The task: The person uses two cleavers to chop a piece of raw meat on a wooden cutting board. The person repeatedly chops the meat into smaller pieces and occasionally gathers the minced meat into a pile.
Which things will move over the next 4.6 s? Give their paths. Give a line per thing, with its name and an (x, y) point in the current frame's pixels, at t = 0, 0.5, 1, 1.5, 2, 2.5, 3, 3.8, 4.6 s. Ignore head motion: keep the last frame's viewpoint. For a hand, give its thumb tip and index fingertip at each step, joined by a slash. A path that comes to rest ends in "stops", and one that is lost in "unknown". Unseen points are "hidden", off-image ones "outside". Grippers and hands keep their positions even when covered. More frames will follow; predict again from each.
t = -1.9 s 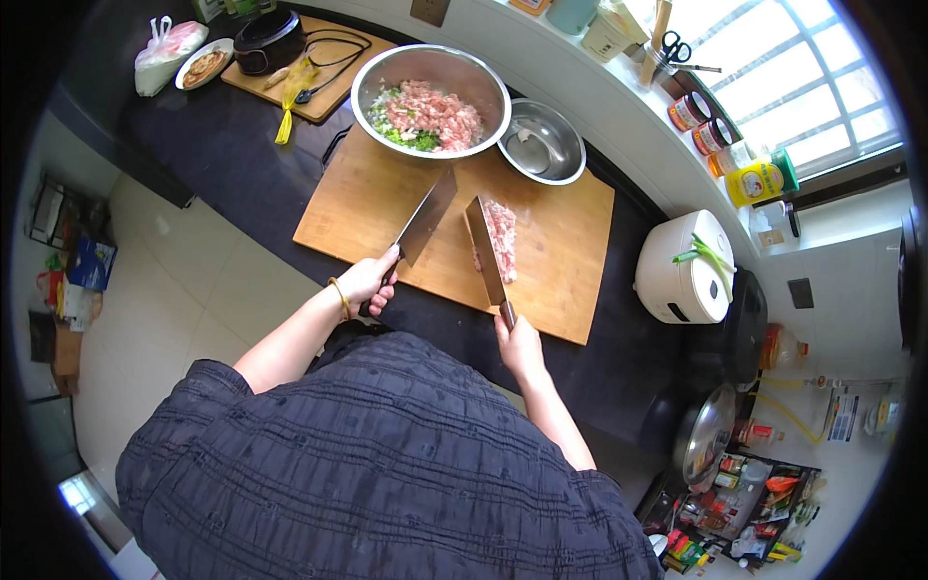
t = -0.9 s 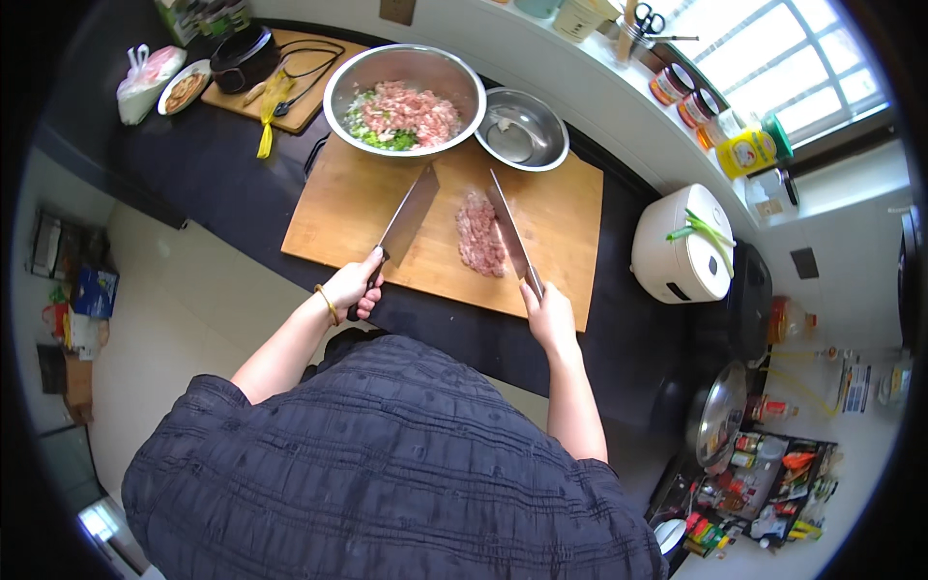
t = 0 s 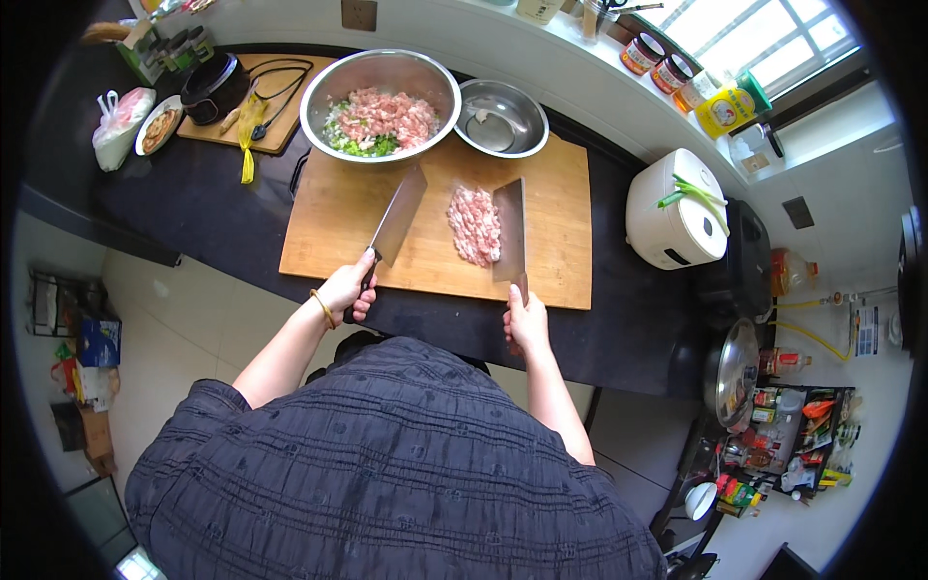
wooden-handled cleaver: (510, 238) (507, 223) (512, 217) (529, 235) (504, 220) (476, 247) (498, 223) (477, 234) (496, 217)
right hand: (513, 288)/(512, 307) (526, 268)/(541, 277) (536, 261)/(547, 268) (553, 283)/(555, 303) (511, 268)/(517, 285) (504, 309)/(525, 310) (516, 274)/(528, 281) (498, 281)/(508, 283) (516, 272)/(526, 278)

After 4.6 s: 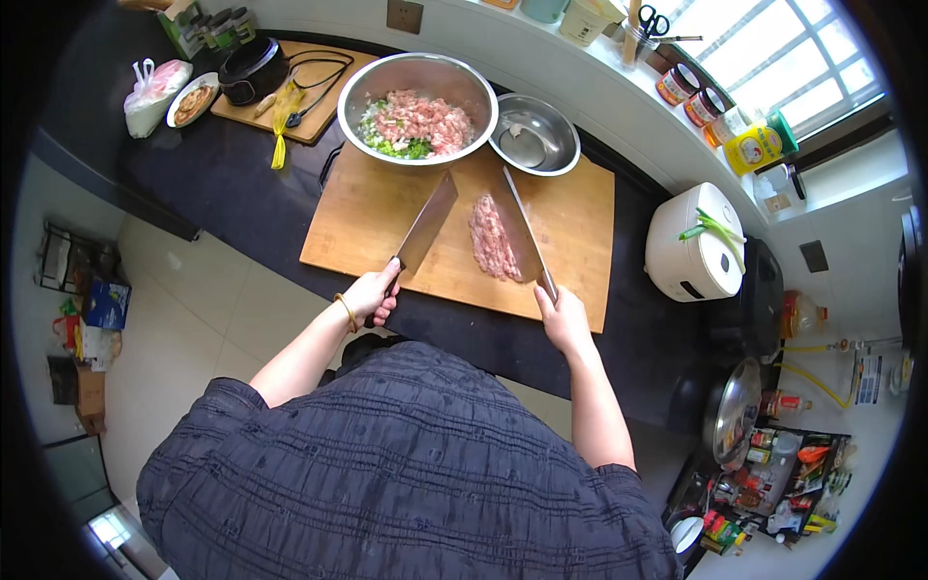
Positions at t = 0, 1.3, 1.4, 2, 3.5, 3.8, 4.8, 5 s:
black-handled cleaver: (423, 231) (424, 229) (426, 227) (425, 228) (411, 240) (407, 241) stops
wooden-handled cleaver: (522, 232) (540, 225) (525, 241) (550, 244) (501, 254) (504, 247) (506, 238) (499, 247)
left hand: (397, 259)/(393, 293) (399, 259)/(394, 292) (399, 258)/(395, 291) (399, 259)/(395, 292) (386, 269)/(383, 302) (383, 274)/(383, 308) stops
right hand: (535, 289)/(544, 296) (550, 285)/(555, 299) (541, 295)/(550, 302) (559, 302)/(557, 322) (536, 303)/(551, 312) (540, 297)/(557, 305) stops

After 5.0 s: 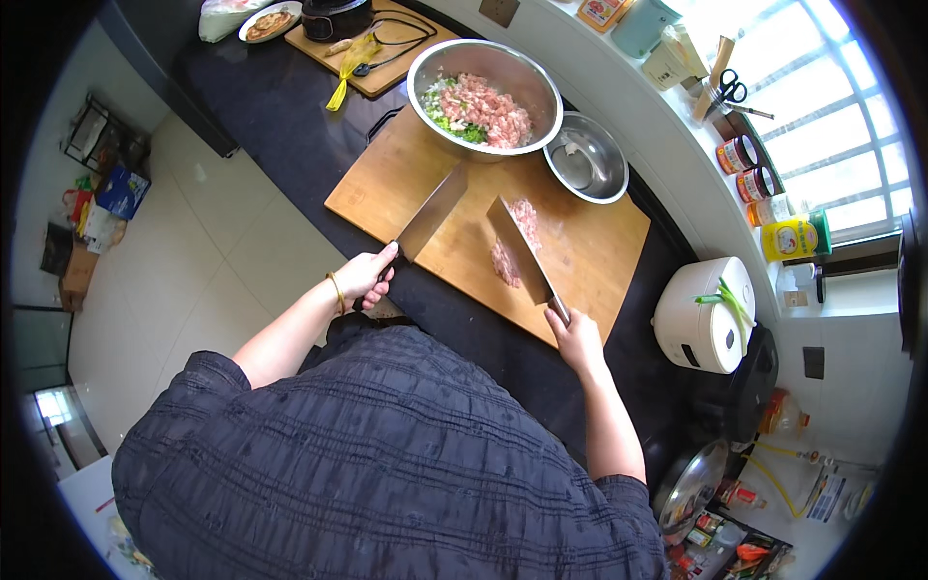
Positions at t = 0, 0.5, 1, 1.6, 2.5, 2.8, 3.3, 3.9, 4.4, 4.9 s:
black-handled cleaver: (429, 217) (429, 217) (431, 217) (432, 217) (434, 214) (436, 216) (433, 218) (455, 210) (440, 205) (456, 212)
wooden-handled cleaver: (521, 254) (522, 258) (545, 227) (558, 219) (557, 226) (562, 232) (549, 240) (520, 255) (493, 287) (539, 252)
right hand: (547, 312)/(559, 322) (546, 311)/(559, 320) (561, 287)/(571, 301) (567, 281)/(578, 294) (569, 280)/(579, 292) (569, 286)/(579, 295) (560, 295)/(566, 310) (520, 315)/(530, 328) (509, 346)/(524, 356) (550, 306)/(553, 333)

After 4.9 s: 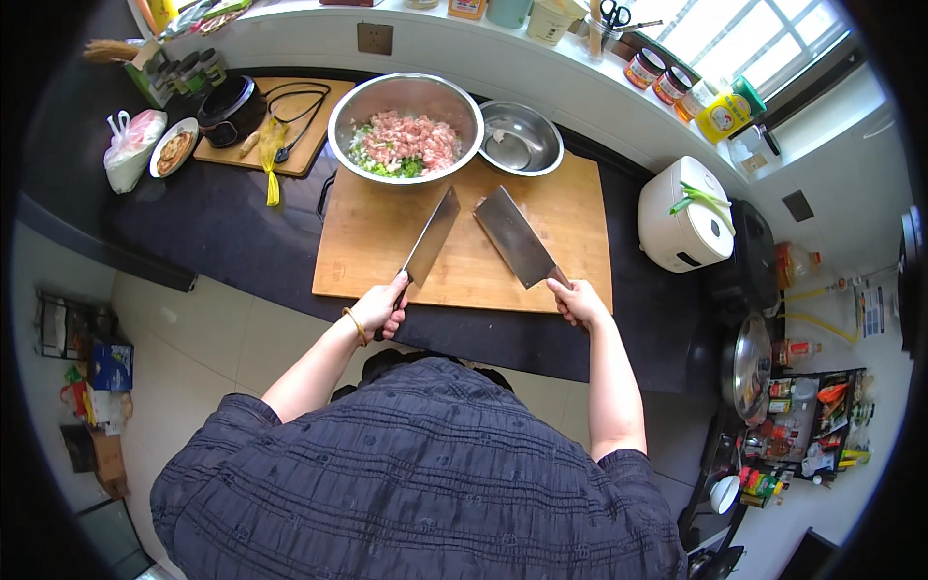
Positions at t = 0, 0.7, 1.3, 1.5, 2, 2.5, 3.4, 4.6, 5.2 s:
black-handled cleaver: (431, 242) (448, 227) (449, 222) (448, 222) (445, 225) (437, 228) (430, 231) (431, 228) (491, 235)
wooden-handled cleaver: (516, 239) (542, 255) (542, 262) (555, 241) (526, 245) (521, 222) (491, 233) (504, 245) (572, 281)
portion of raw minced meat: (499, 238) (499, 238) (499, 238) (499, 238) (499, 238) (499, 238) (499, 238) (490, 231) (518, 247)
left hand: (404, 272)/(400, 305) (423, 255)/(415, 285) (421, 248)/(409, 277) (419, 247)/(408, 276) (417, 251)/(407, 281) (410, 256)/(401, 285) (405, 258)/(397, 290) (412, 252)/(402, 285) (464, 268)/(445, 296)
right hand: (549, 280)/(563, 301) (537, 312)/(537, 316) (533, 300)/(529, 318) (534, 294)/(531, 311) (519, 289)/(517, 305) (502, 279)/(509, 285) (487, 283)/(495, 289) (507, 296)/(510, 312) (577, 329)/(567, 343)

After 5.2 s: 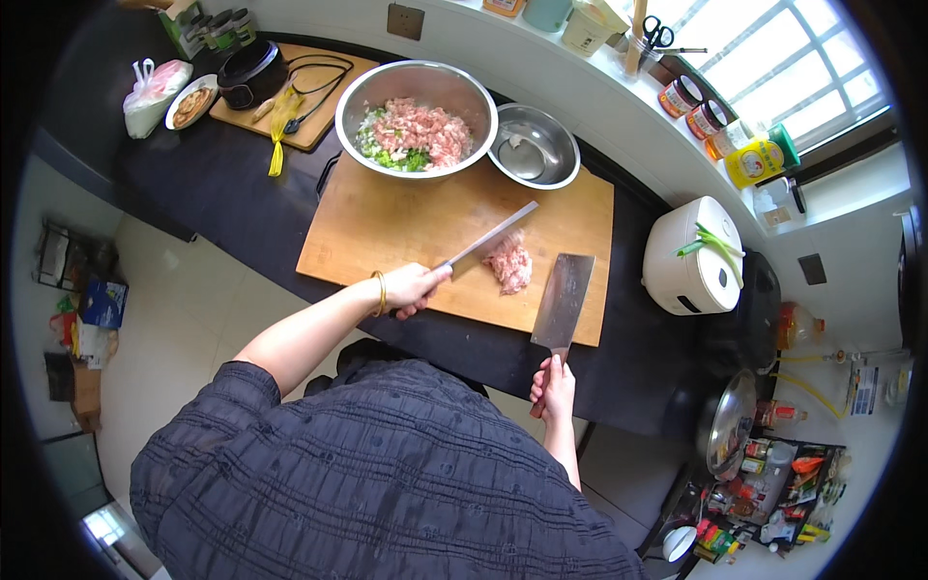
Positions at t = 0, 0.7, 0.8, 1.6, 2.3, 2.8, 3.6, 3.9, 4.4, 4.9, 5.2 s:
black-handled cleaver: (484, 244) (446, 253) (446, 254) (441, 256) (418, 254) (415, 255) stops
wooden-handled cleaver: (563, 304) (531, 256) (534, 248) (519, 262) (507, 251) (504, 265) (514, 226) (520, 229) (518, 250) (536, 227) (538, 234)
left hand: (451, 273)/(426, 298) (425, 291)/(418, 323) (424, 293)/(418, 324) (423, 292)/(419, 324) (401, 293)/(401, 325) (401, 291)/(402, 324) (395, 294)/(395, 326) stops
right hand: (558, 355)/(545, 366) (555, 299)/(562, 312) (558, 295)/(564, 310) (542, 309)/(551, 319) (537, 305)/(546, 313) (528, 315)/(538, 324) (535, 287)/(544, 303) (540, 287)/(550, 304) (539, 301)/(549, 307) (560, 286)/(568, 302) (561, 283)/(570, 303)

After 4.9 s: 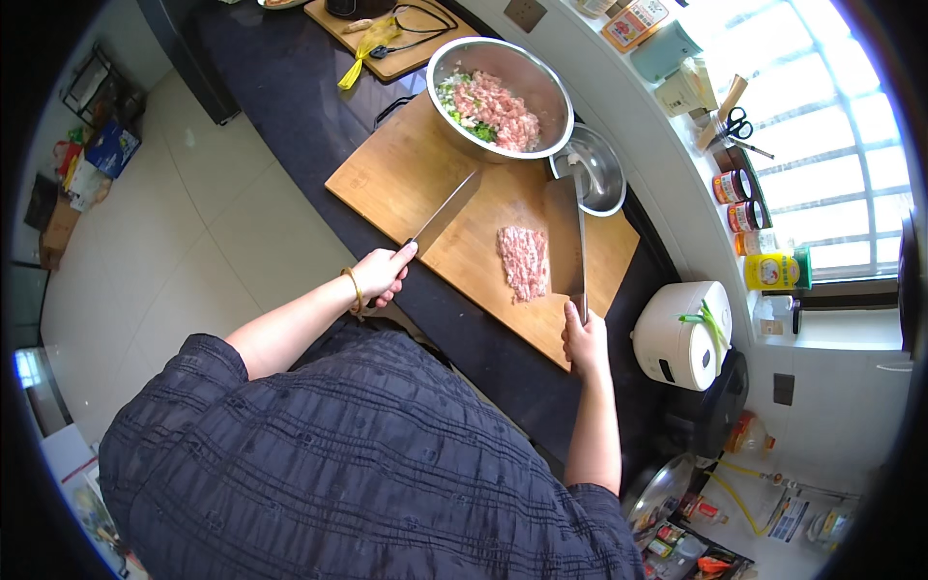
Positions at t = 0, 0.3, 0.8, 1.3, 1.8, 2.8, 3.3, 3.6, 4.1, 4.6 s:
wooden-handled cleaver: (567, 242) (565, 250) (558, 268) (570, 326) (530, 256) (546, 265) (564, 242) (569, 238) (547, 253) (554, 245)
right hand: (567, 304)/(566, 322) (567, 302)/(567, 325) (550, 314)/(553, 339) (569, 369)/(546, 377) (509, 301)/(519, 314) (545, 312)/(552, 321) (552, 302)/(558, 307) (556, 297)/(561, 304) (550, 305)/(555, 317) (537, 306)/(544, 309)

